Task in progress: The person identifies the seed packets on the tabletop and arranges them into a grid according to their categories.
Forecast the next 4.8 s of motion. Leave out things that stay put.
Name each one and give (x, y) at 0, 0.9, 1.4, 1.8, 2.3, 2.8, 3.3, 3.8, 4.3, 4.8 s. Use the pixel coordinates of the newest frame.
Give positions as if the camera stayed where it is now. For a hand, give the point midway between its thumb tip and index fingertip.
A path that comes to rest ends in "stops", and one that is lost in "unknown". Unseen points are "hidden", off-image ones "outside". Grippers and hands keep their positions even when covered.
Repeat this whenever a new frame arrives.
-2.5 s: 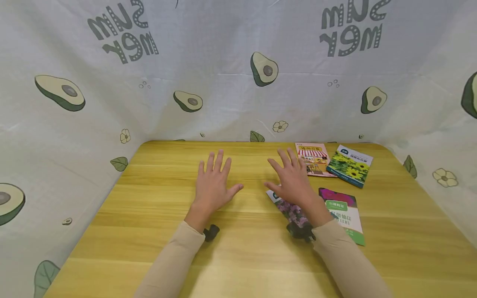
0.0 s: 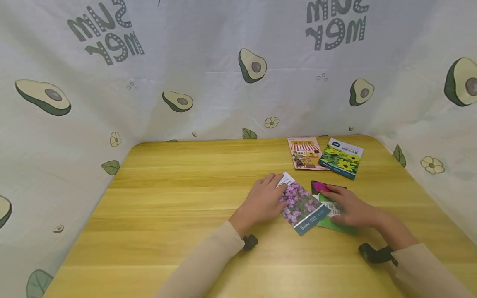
purple flower seed packet: (300, 204) (295, 203) (294, 204) (293, 203) (293, 201) (292, 201) (293, 200) (292, 200) (288, 200) (281, 200)
left hand: (297, 195) (315, 205) (314, 209) (312, 206) (312, 211) (312, 209) (316, 209) (316, 209) (312, 211) (305, 210)

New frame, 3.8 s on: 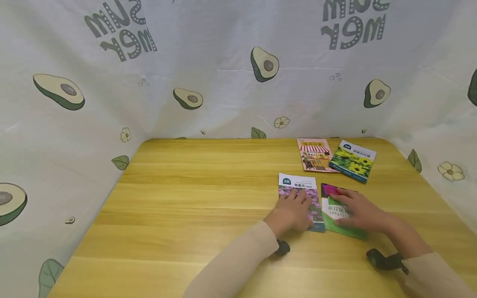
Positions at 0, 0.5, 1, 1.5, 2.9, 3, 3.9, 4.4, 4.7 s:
purple flower seed packet: (301, 203) (297, 202) (290, 201) (285, 201) (266, 202) (265, 202) (249, 204) (242, 205) (237, 207)
left hand: (325, 212) (321, 214) (314, 213) (309, 213) (287, 212) (287, 212) (270, 215) (264, 216) (258, 218)

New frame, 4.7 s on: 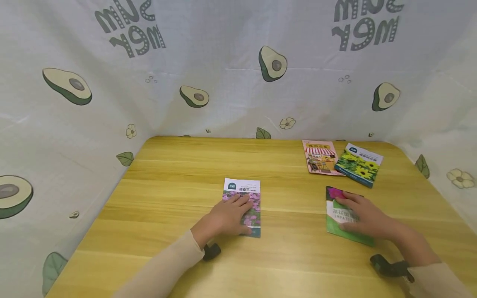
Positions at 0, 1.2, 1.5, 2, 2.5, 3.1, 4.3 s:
purple flower seed packet: (241, 207) (217, 211) (211, 212) (205, 213) (200, 213) (194, 214) (190, 216)

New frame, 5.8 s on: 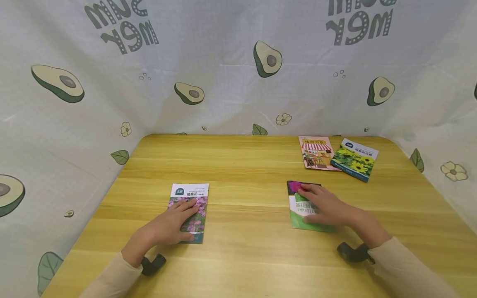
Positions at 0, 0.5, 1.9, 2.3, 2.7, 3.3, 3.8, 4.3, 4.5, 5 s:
purple flower seed packet: (186, 213) (186, 213) (186, 213) (186, 213) (186, 212) (192, 213) (201, 211) stops
green and white impatiens seed packet: (309, 205) (299, 206) (275, 209) (269, 210) (262, 211) (260, 212) (259, 212) (257, 214) stops
right hand: (309, 206) (300, 206) (276, 210) (272, 210) (264, 211) (262, 212) (261, 213) (259, 215) stops

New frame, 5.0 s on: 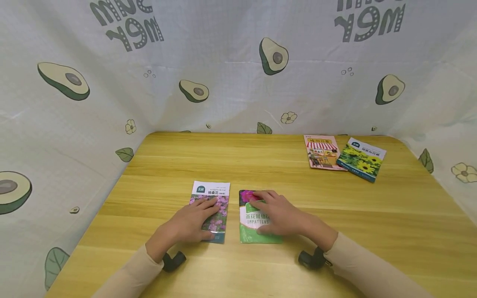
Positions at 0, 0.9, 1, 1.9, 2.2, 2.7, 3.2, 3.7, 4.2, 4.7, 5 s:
right hand: (261, 217) (262, 204) (268, 196) (324, 146) (325, 153) (321, 156) stops

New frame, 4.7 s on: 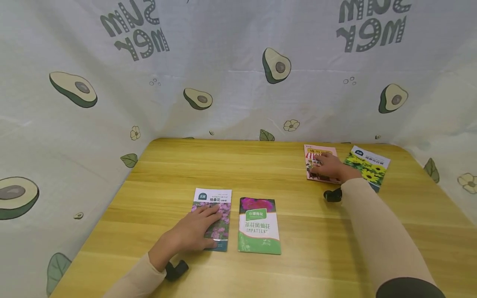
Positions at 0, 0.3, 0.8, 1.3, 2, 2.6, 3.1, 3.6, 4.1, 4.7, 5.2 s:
pink seed packet with striped awning: (323, 164) (323, 164) (322, 163) (322, 163) (322, 163) (323, 163) (320, 162) (317, 162) (314, 163) (311, 163) (308, 164)
right hand: (323, 163) (322, 163) (323, 163) (320, 162) (323, 163) (323, 164) (321, 163) (320, 163) (316, 164) (314, 165) (310, 165)

